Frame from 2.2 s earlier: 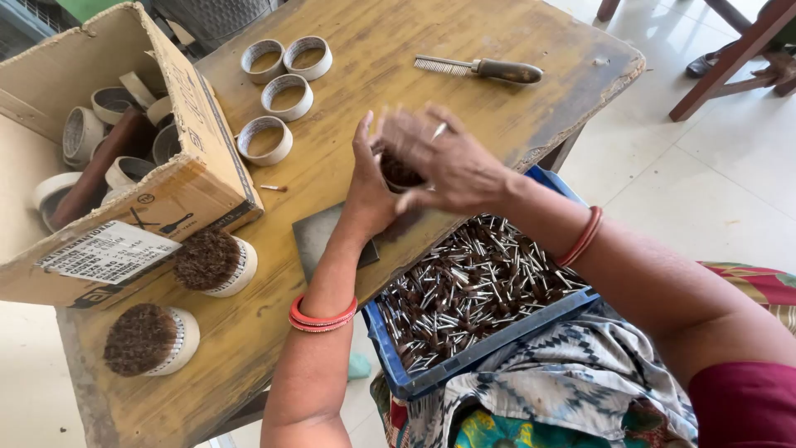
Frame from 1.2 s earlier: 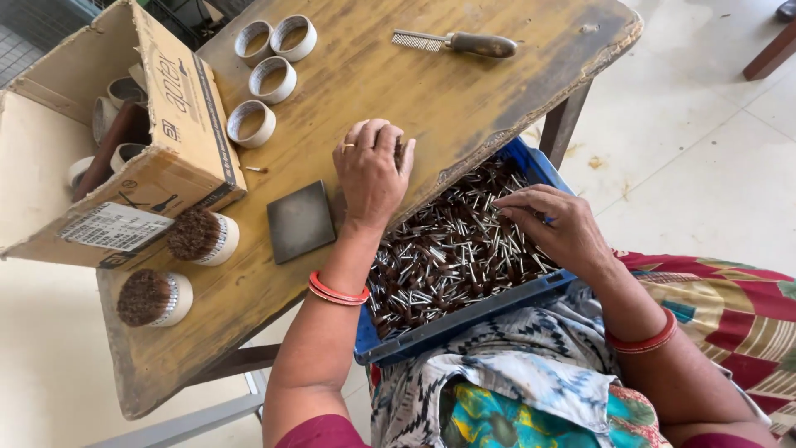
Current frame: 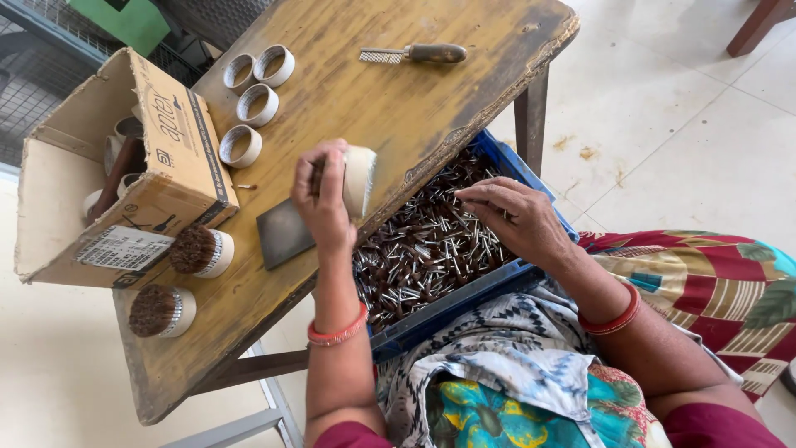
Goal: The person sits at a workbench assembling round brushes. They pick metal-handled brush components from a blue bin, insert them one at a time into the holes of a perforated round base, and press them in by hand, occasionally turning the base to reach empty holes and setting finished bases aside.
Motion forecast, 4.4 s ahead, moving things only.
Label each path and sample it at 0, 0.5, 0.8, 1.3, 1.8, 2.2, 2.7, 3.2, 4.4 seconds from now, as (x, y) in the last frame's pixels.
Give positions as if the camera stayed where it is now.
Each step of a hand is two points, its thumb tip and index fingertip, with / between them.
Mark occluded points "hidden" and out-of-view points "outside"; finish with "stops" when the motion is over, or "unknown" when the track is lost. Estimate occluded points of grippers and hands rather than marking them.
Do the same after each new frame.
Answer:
round bundle of brown brush tips in a white ring: (351, 179) (325, 169) stops
left hand: (335, 156)/(337, 154) (427, 227)/(432, 206) (402, 283)/(428, 236) (448, 251)/(436, 228) (437, 203)/(461, 211) (482, 236)/(482, 230) (461, 213)/(469, 211) (440, 195)/(469, 203) (470, 228)/(476, 219)
right hand: (469, 210)/(461, 194) (479, 196)/(472, 187) (481, 213)/(475, 204) (452, 248)/(432, 202) (446, 255)/(438, 236) (462, 228)/(455, 224) (456, 219)/(452, 204) (468, 212)/(459, 198) (463, 227)/(445, 218)

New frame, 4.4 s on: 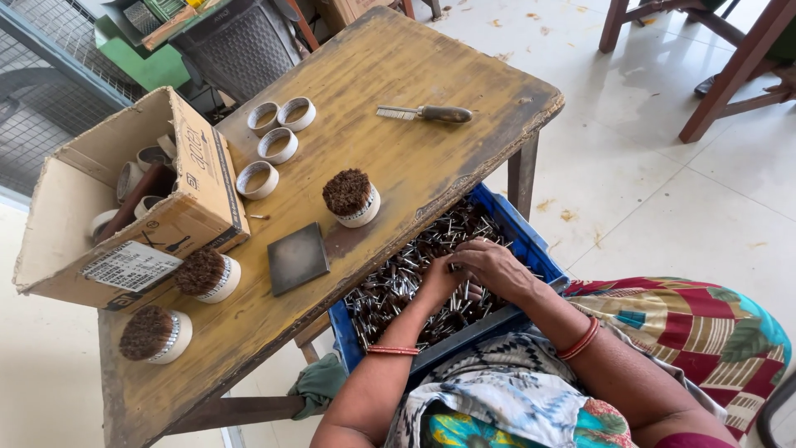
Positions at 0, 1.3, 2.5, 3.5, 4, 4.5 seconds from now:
left hand: (470, 270)/(475, 262) (444, 243)/(463, 247) (469, 266)/(476, 254) (470, 268)/(476, 262) (448, 243)/(456, 239) (461, 263)/(466, 254)
right hand: (466, 267)/(449, 258) (470, 254)/(462, 241) (461, 287)/(447, 262) (470, 280)/(453, 259) (466, 268)/(457, 254) (448, 285)/(437, 251)

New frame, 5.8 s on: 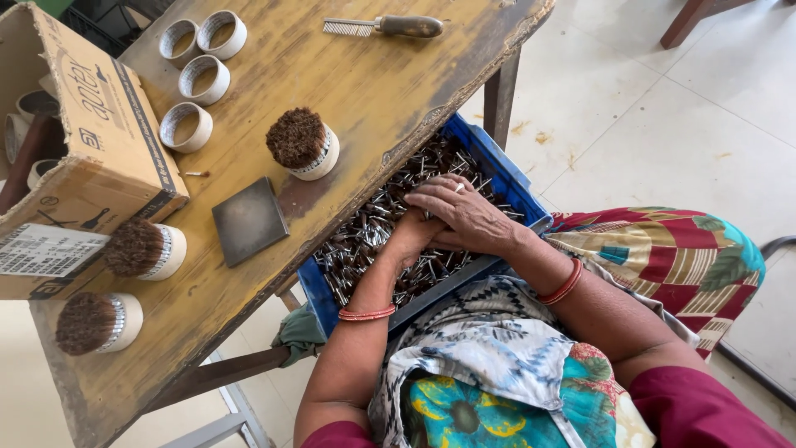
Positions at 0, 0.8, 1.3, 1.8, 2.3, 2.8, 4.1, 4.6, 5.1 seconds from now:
round bundle of brown brush tips in a white ring: (303, 144) (303, 144) (303, 144) (303, 144) (303, 144) (332, 148) (330, 143) (331, 139) (322, 148)
handful of small metal-ferruled brush tips: hidden hidden (442, 205) (423, 199) (368, 110) stops
left hand: (450, 217)/(450, 199) (449, 215)/(446, 193) (460, 224)/(443, 173) (427, 198)/(430, 191) (382, 123)/(337, 70) (330, 178)/(267, 96) (334, 169)/(275, 82) (325, 159)/(246, 81) (325, 162)/(259, 88)
right hand: (428, 240)/(408, 196) (429, 250)/(406, 196) (444, 223)/(437, 200) (451, 199)/(450, 192) (436, 209)/(436, 202) (316, 162)/(304, 156) (326, 157)/(319, 159) (290, 178)/(270, 74) (306, 204)/(269, 118)

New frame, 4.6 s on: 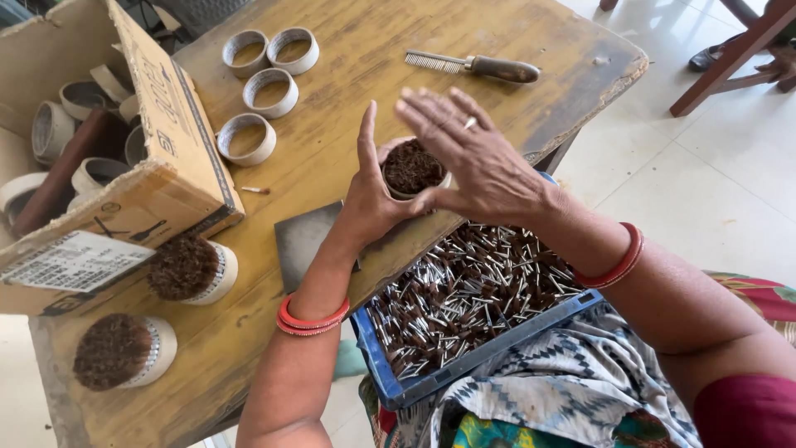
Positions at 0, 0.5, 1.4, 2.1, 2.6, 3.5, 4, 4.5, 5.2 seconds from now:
round bundle of brown brush tips in a white ring: (414, 171) (399, 178) (401, 176) (405, 193) (405, 184) (404, 174) (408, 164) stops
left hand: (441, 198)/(365, 105) (436, 200)/(370, 113) (435, 204)/(361, 119) (415, 221)/(383, 154) (421, 226)/(377, 155) (422, 207)/(419, 144) (433, 193)/(404, 136) stops
right hand: (413, 218)/(405, 102) (413, 246)/(387, 147) (393, 219)/(382, 114) (423, 223)/(405, 139) (447, 203)/(429, 150) (428, 221)/(398, 186) (472, 168)/(472, 167) (458, 157)/(460, 157) (461, 182)/(464, 176)

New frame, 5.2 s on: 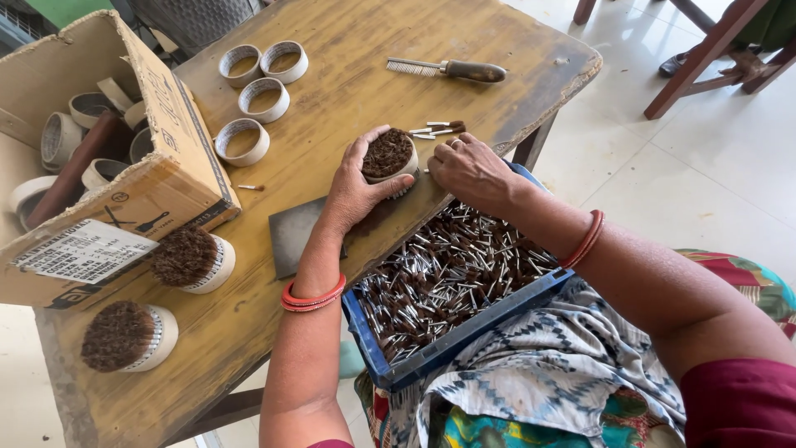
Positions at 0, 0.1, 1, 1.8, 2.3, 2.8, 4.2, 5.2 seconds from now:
left hand: (413, 180)/(385, 129) (413, 181)/(385, 129) (409, 195)/(390, 126) (423, 191)/(379, 118) (415, 182)/(343, 112) (398, 174)/(370, 129) (416, 195)/(402, 131) (427, 194)/(365, 112)
right hand: (441, 173)/(443, 168) (440, 168)/(439, 167) (419, 195)/(414, 188) (394, 157)/(393, 157) (393, 186)/(376, 113) (406, 179)/(384, 111) (434, 192)/(389, 161) (398, 232)/(383, 138)

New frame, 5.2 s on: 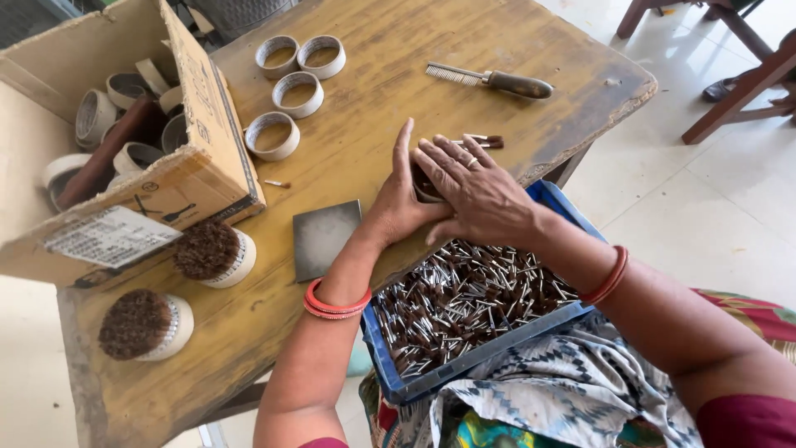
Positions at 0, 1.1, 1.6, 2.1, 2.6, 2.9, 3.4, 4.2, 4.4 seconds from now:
round bundle of brown brush tips in a white ring: (428, 182) (424, 185) (448, 180) (425, 208) (411, 191) (422, 202) (410, 194) stops
left hand: (457, 207)/(402, 118) (453, 201)/(380, 122) (442, 206)/(429, 148) (428, 244)/(397, 169) (407, 226)/(392, 169) (413, 240)/(398, 168) (402, 227)/(394, 171) (400, 224)/(379, 184) (406, 232)/(400, 171)
right hand: (426, 246)/(419, 148) (420, 240)/(406, 151) (462, 211)/(440, 138) (436, 249)/(420, 160) (428, 221)/(411, 156) (438, 241)/(413, 161) (428, 224)/(408, 161) (442, 217)/(422, 158) (431, 226)/(410, 161)

